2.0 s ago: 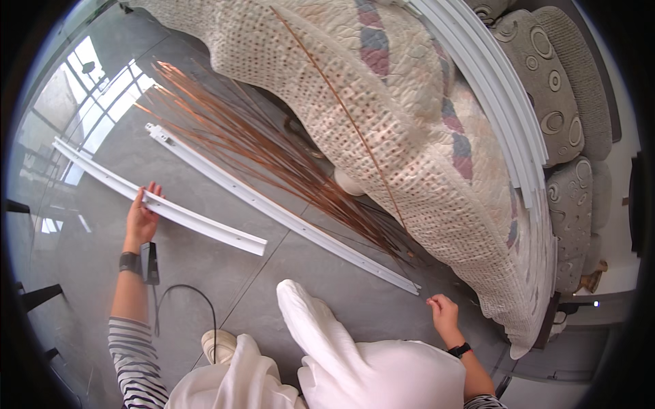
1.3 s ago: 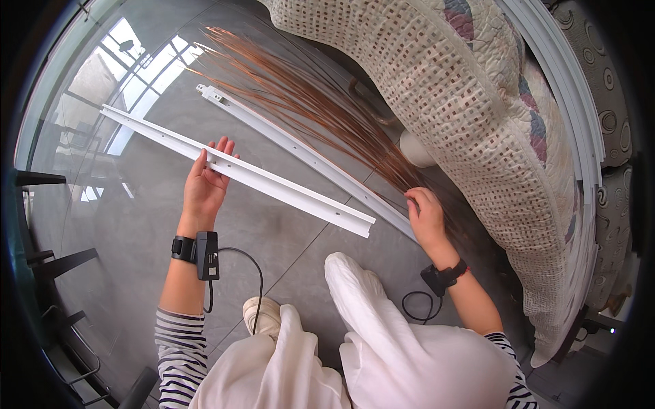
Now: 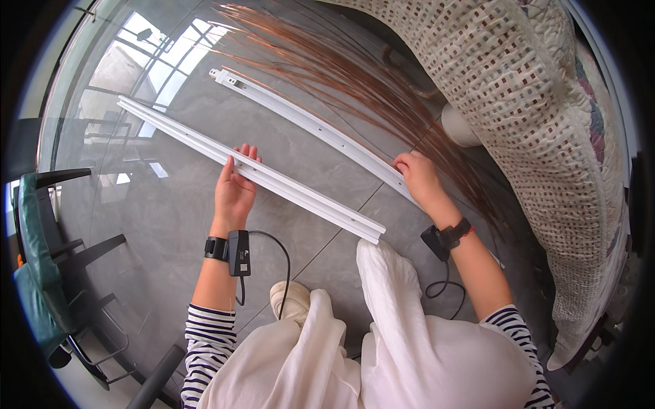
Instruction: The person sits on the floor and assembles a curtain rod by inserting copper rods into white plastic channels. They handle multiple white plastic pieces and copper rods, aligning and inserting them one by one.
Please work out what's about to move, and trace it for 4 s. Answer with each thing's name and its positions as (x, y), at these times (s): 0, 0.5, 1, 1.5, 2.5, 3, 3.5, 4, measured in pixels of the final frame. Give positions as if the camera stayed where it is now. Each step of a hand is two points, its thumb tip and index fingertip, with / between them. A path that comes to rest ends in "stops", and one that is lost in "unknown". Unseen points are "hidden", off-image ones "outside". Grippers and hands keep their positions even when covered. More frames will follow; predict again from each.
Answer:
white plastic channel: (251, 171) (252, 171) (257, 170) (255, 171) (271, 155) (279, 150) stops
thin copper strip: (394, 167) (410, 161) (433, 213) (420, 226) (409, 221) (423, 218) stops
left hand: (228, 157)/(238, 148) (232, 157)/(242, 149) (231, 156)/(242, 148) (228, 156)/(240, 147) (217, 130)/(227, 126) (215, 124)/(229, 118) stops
right hand: (398, 165)/(399, 165) (413, 169)/(415, 163) (478, 268)/(485, 262) (419, 230)/(423, 221) (416, 230)/(407, 223) (432, 228)/(421, 212) stops

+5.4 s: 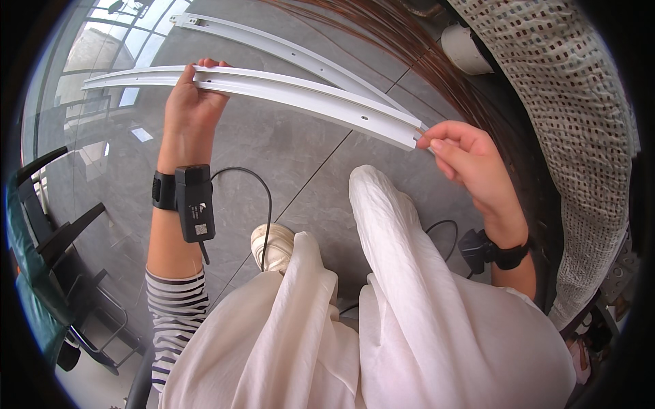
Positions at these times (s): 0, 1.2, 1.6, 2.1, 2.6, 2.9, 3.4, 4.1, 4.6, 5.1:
thin copper strip: (423, 142) (420, 146) (420, 144) (421, 144) (418, 142) (418, 143) (417, 143) (407, 151) (407, 142) (408, 139)
left hand: (185, 71)/(196, 67) (188, 70)/(201, 65) (187, 71)/(200, 66) (189, 70)/(201, 65) (187, 71)/(200, 65) (188, 71)/(201, 66) (190, 75)/(201, 72) (187, 75)/(200, 72) (183, 68)/(195, 65) (236, 67)/(250, 59)
right hand: (432, 144)/(417, 145) (427, 154)/(418, 160) (429, 151)/(421, 157) (428, 151)/(421, 158) (426, 149)/(419, 156) (426, 150)/(418, 157) (423, 151)/(416, 155) (409, 151)/(398, 149) (418, 145)/(401, 144) (419, 142)/(402, 141)

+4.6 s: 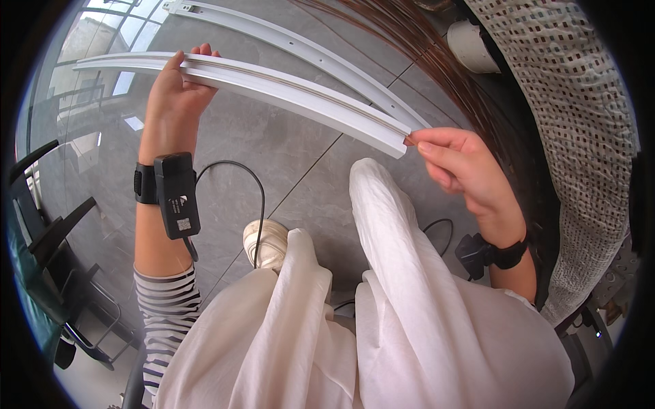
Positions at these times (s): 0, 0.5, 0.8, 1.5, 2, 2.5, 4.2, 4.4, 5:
white plastic channel: (239, 77) (246, 78) (244, 78) (244, 90) (239, 93) (243, 82) hidden hidden (218, 117)
thin copper strip: (411, 142) (413, 139) (411, 141) (407, 143) (399, 145) (409, 156) hidden (471, 205) (427, 150)
left hand: (182, 54)/(194, 52) (237, 55)/(252, 48) (240, 53)/(249, 54) (245, 69)/(254, 65) (241, 72)/(249, 69) (251, 62)/(261, 59) unknown
right hand: (422, 146)/(404, 143) (423, 143)/(405, 140) (419, 146)/(402, 143) (413, 145)/(400, 148) (404, 146)/(392, 149) (421, 160)/(410, 165) (425, 197)/(434, 177) (420, 201)/(424, 179) (438, 153)/(431, 149)

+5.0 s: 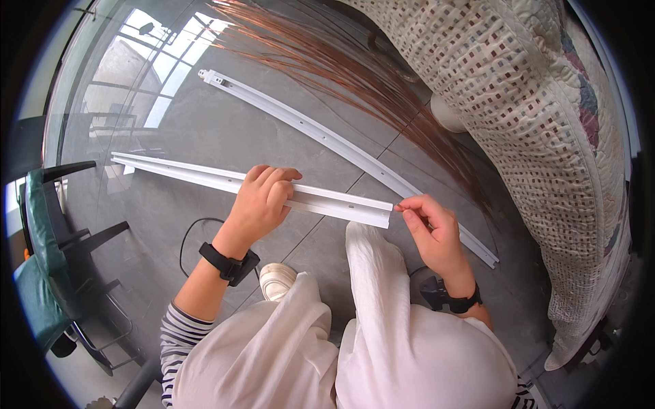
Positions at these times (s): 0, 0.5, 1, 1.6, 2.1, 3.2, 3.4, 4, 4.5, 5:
white plastic channel: (244, 184) (244, 184) (244, 186) (243, 186) (220, 185) (219, 191) stops
thin copper strip: (397, 210) (387, 220) (384, 218) (378, 221) (337, 224) (331, 231) stops
left hand: (286, 197)/(292, 188) (296, 204)/(290, 178) (294, 204)/(288, 179) (289, 207)/(285, 176) (254, 210)/(238, 162) (247, 219)/(234, 168) stops
right hand: (405, 211)/(400, 208) (399, 227)/(391, 219) (394, 224)/(384, 214) (388, 226)/(382, 219) (347, 232)/(339, 226) (342, 238)/(342, 235) stops

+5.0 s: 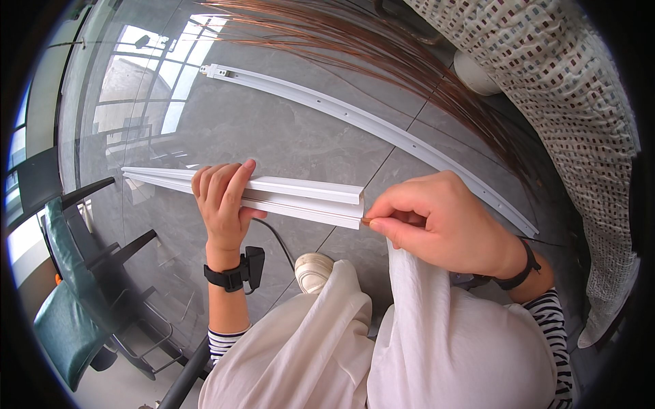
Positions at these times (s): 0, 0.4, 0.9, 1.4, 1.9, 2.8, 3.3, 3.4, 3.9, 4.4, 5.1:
thin copper strip: (365, 221) (368, 217) (366, 217) (376, 206) (376, 206) (373, 205) (372, 207) (372, 207) (373, 207) (372, 206) (375, 202)
left hand: (272, 215)/(252, 160) (273, 213)/(255, 159) (275, 211)/(257, 163) (284, 201)/(265, 170) (280, 196)/(264, 177) stops
right hand: (380, 226)/(375, 222) (380, 220)/(378, 221) (376, 220)/(378, 224) (388, 210)/(378, 212) (385, 208)/(375, 208) (386, 210)/(372, 208) (383, 211)/(371, 211) (382, 211)/(372, 211) (380, 211)/(372, 213) (378, 210)/(372, 212) (383, 204)/(379, 207)

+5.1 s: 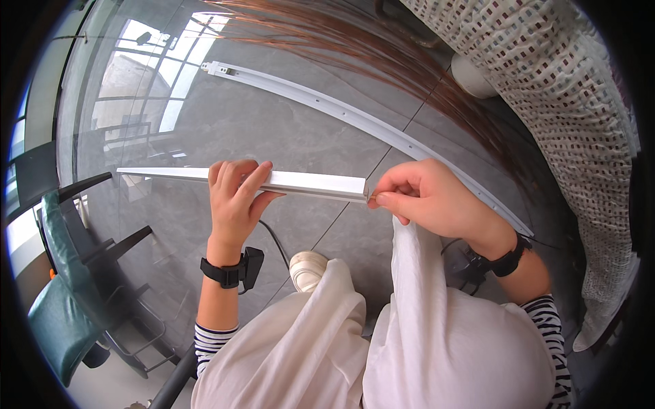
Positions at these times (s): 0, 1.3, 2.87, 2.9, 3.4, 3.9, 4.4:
white plastic channel: (241, 178) (242, 189) (244, 188) (244, 187) (245, 188) (246, 194) (232, 171)
thin copper strip: (372, 198) (374, 219) (374, 216) (374, 216) (374, 217) (370, 225) hidden
left hand: (283, 192)/(269, 163) (284, 206)/(271, 166) (287, 203)/(276, 164) (287, 204)/(276, 165) (287, 205)/(278, 167) (291, 211)/(282, 178) (296, 187)/(285, 155)
right hand: (379, 200)/(375, 203) (391, 222)/(374, 216) (390, 215)/(374, 212) (390, 216)/(374, 213) (388, 214)/(375, 215) (383, 222)/(374, 224) (421, 159)/(411, 141)

